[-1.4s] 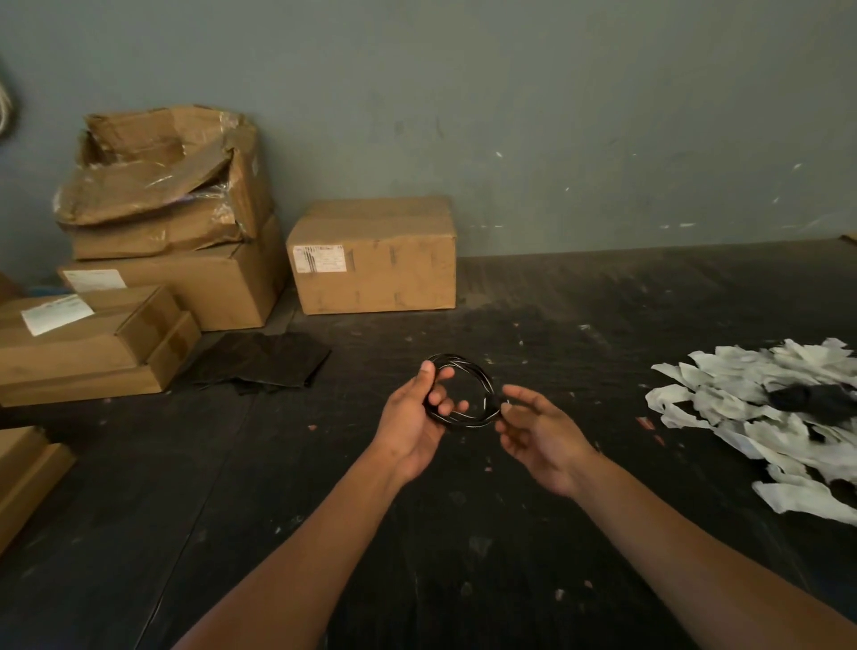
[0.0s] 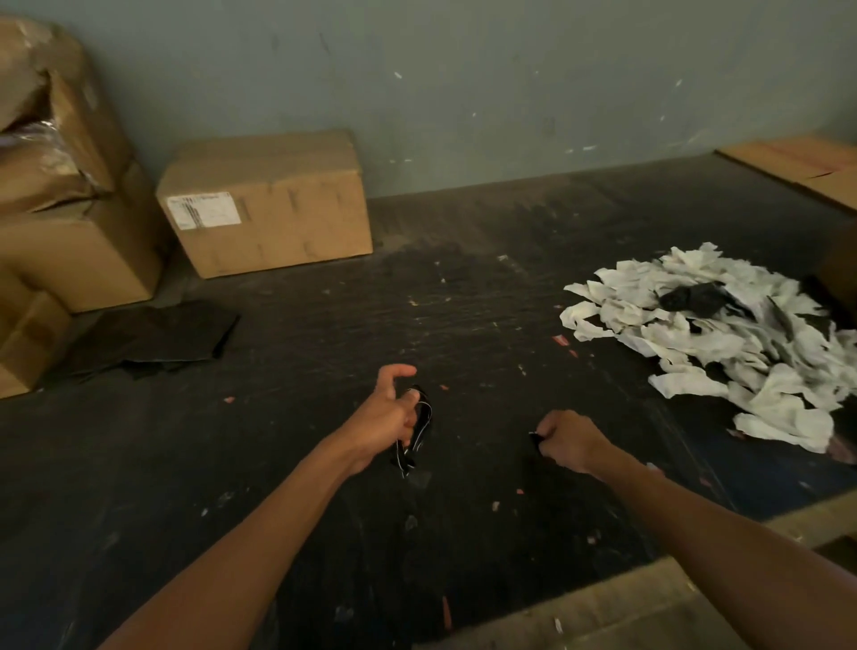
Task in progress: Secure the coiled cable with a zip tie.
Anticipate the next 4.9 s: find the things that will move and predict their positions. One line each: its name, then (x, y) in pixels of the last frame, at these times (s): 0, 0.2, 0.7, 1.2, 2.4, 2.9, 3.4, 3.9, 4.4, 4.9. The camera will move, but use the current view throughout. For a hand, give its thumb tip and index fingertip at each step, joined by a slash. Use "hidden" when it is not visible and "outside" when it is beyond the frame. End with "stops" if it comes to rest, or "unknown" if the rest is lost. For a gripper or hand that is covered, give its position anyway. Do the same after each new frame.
coiled black cable: (414, 433) (402, 430) (374, 414) (374, 388) (375, 372) (384, 368) (379, 374) (382, 395) (376, 403) (369, 425)
small black zip tie: (536, 437) (461, 398) (384, 376) (368, 348) hidden hidden hidden (382, 372) (378, 373) (381, 385)
left hand: (415, 393)/(421, 372) (413, 379)/(429, 393) (375, 366)/(387, 386) (357, 343)/(375, 361) (365, 359)/(373, 354) (374, 363)/(376, 340) (379, 371)/(366, 364) (374, 383)/(369, 368) (375, 381)/(376, 368) (384, 401)/(387, 391)
right hand: (542, 446)/(537, 439) (466, 402)/(457, 391) (390, 384)/(388, 384) (381, 348)/(380, 354) (371, 384)/(376, 381) (380, 378)/(392, 365) (383, 373)/(394, 350) (386, 386)/(382, 369) (385, 376)/(374, 366) (387, 390)/(384, 380)

